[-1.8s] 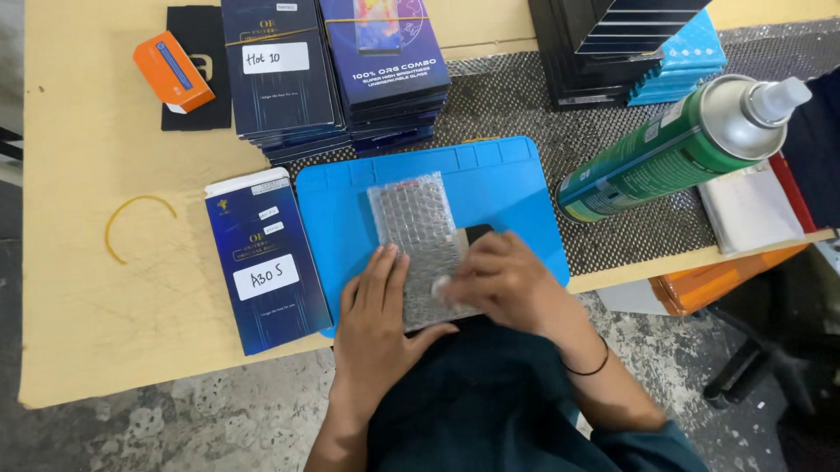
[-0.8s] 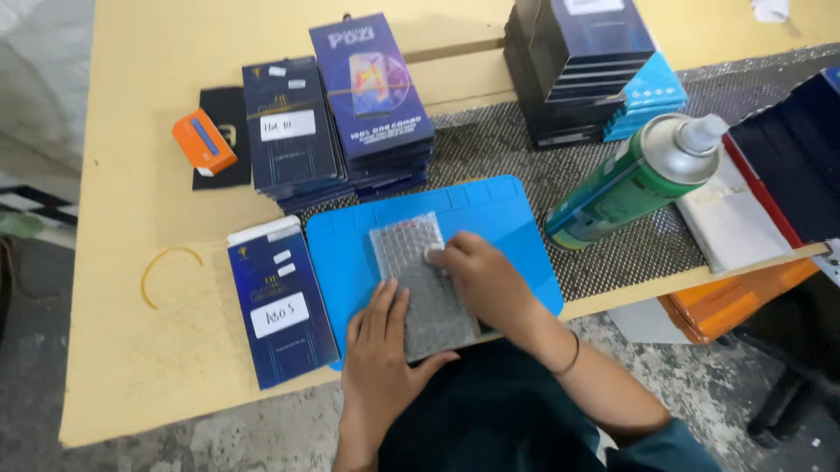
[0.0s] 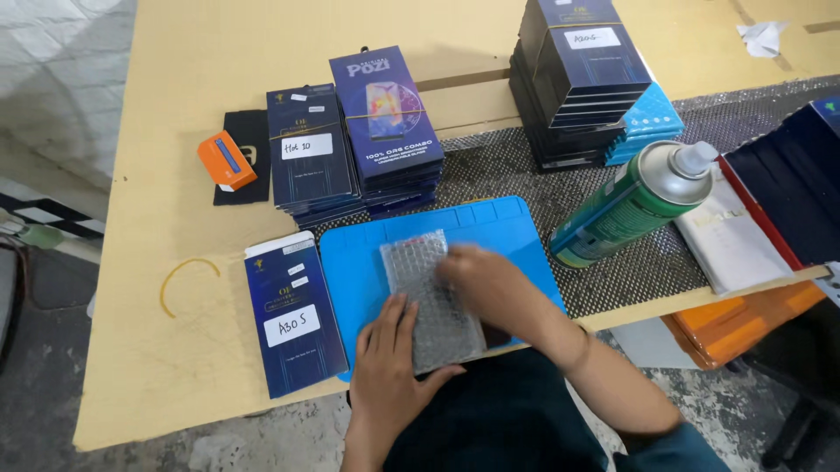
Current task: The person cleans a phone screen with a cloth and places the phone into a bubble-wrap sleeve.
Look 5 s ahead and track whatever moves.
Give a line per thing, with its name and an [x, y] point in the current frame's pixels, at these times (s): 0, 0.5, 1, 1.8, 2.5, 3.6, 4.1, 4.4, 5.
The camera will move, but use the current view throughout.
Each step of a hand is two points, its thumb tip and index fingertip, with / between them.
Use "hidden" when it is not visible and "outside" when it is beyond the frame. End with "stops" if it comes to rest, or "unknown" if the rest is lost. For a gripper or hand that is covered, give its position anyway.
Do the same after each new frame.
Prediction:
small white cleaning cloth: [441, 277] [400, 252] [415, 279] [443, 330] [414, 350] [432, 329] [451, 276] [451, 297] [452, 309]
left hand: [465, 367]/[415, 305] [464, 366]/[414, 307] [462, 367]/[407, 315] [466, 372]/[410, 312] [447, 355]/[406, 316] [463, 368]/[411, 314] stops
right hand: [457, 276]/[448, 285] [410, 251]/[403, 249] [405, 246]/[394, 244] [461, 336]/[443, 337] [433, 362]/[417, 365] [440, 340]/[428, 335] [454, 283]/[452, 279] [452, 299]/[458, 303] [477, 332]/[452, 328]

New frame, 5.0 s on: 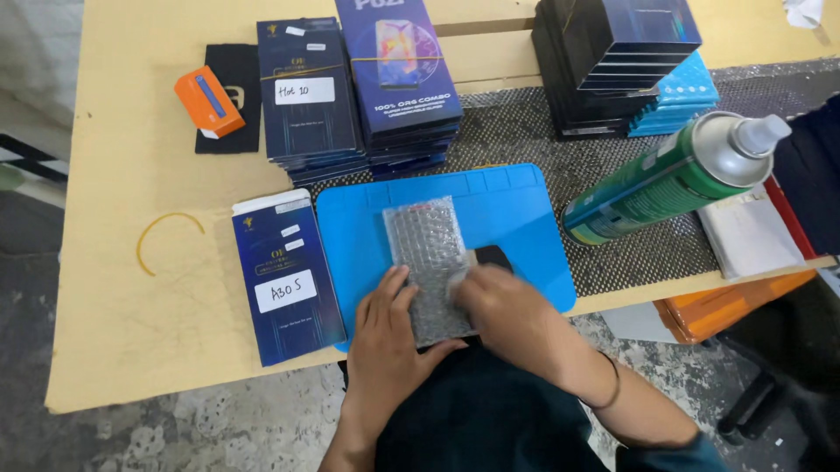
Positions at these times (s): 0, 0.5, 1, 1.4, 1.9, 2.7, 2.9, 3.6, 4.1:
small white cleaning cloth: [457, 282] [441, 307] [424, 333] [444, 340] [429, 330] [380, 239] [407, 210] [446, 334] [432, 351]
left hand: [467, 344]/[415, 287] [454, 332]/[399, 281] [453, 328]/[402, 281] [457, 335]/[414, 282] [447, 332]/[409, 282] [462, 345]/[395, 284] [462, 343]/[404, 281] [458, 334]/[413, 283] [433, 329]/[411, 286]
right hand: [482, 307]/[456, 301] [432, 329]/[426, 338] [446, 340]/[424, 346] [444, 347]/[436, 336] [438, 332]/[429, 336] [390, 242]/[381, 247] [413, 209]/[404, 202] [452, 337]/[443, 337] [454, 347]/[433, 356]

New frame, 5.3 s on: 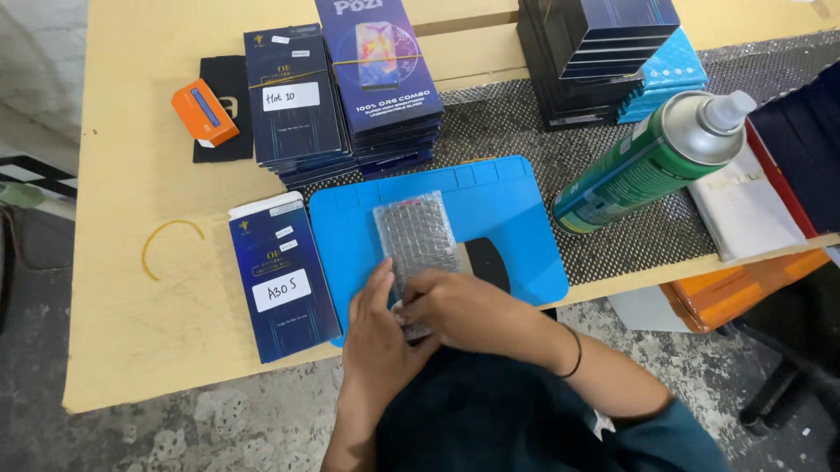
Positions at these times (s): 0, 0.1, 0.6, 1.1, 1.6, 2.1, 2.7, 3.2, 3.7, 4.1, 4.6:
phone screen in bubble-wrap sleeve: [423, 265] [422, 265] [422, 263] [424, 265] [427, 264] [401, 263] [421, 271] [424, 268] [428, 269] [418, 267] [409, 260]
small white cleaning cloth: [400, 315] [398, 301] [379, 240] [459, 320] [489, 288] [491, 290] [489, 289] [491, 284] [501, 287] [494, 271] [724, 106]
left hand: [441, 326]/[389, 279] [448, 329]/[389, 278] [451, 334]/[387, 280] [456, 332]/[416, 276] [500, 335]/[461, 263] [421, 342]/[412, 289] [401, 318]/[405, 303] [402, 299]/[401, 282] [411, 281]/[401, 289] [408, 273]/[392, 283] [397, 263]/[382, 277]
right hand: [433, 318]/[402, 326] [425, 316]/[408, 311] [400, 255]/[378, 242] [491, 332]/[456, 325] [497, 288]/[486, 273] [497, 286]/[485, 278] [496, 285]/[484, 275] [487, 307]/[481, 279] [494, 288]/[487, 272] [503, 279]/[491, 285] [723, 136]/[758, 91]

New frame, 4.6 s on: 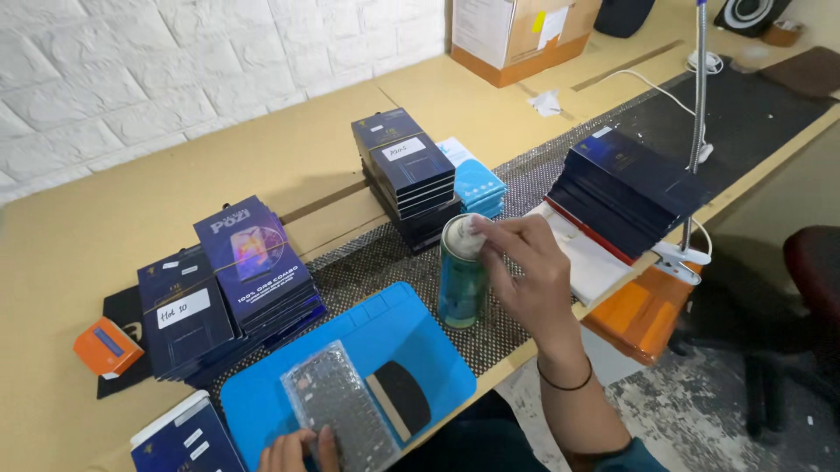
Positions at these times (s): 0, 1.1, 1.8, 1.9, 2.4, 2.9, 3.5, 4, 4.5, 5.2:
small white cleaning cloth: [471, 229] [451, 300] [354, 431] [338, 436] outside [361, 465] outside [365, 423] [337, 386] [358, 386]
left hand: [326, 422]/[317, 442] outside/[313, 459] outside/[316, 440] outside/[317, 442] outside/[320, 443] outside/[313, 440] outside/[297, 443] outside/[330, 437] outside/[333, 436] outside/[332, 437]
right hand: [485, 244]/[479, 218] [435, 299]/[448, 287] [363, 424]/[360, 437] [348, 447]/[345, 453] outside [369, 463]/outside outside [374, 427]/[368, 433] [338, 384]/[336, 385] [359, 388]/[366, 389]

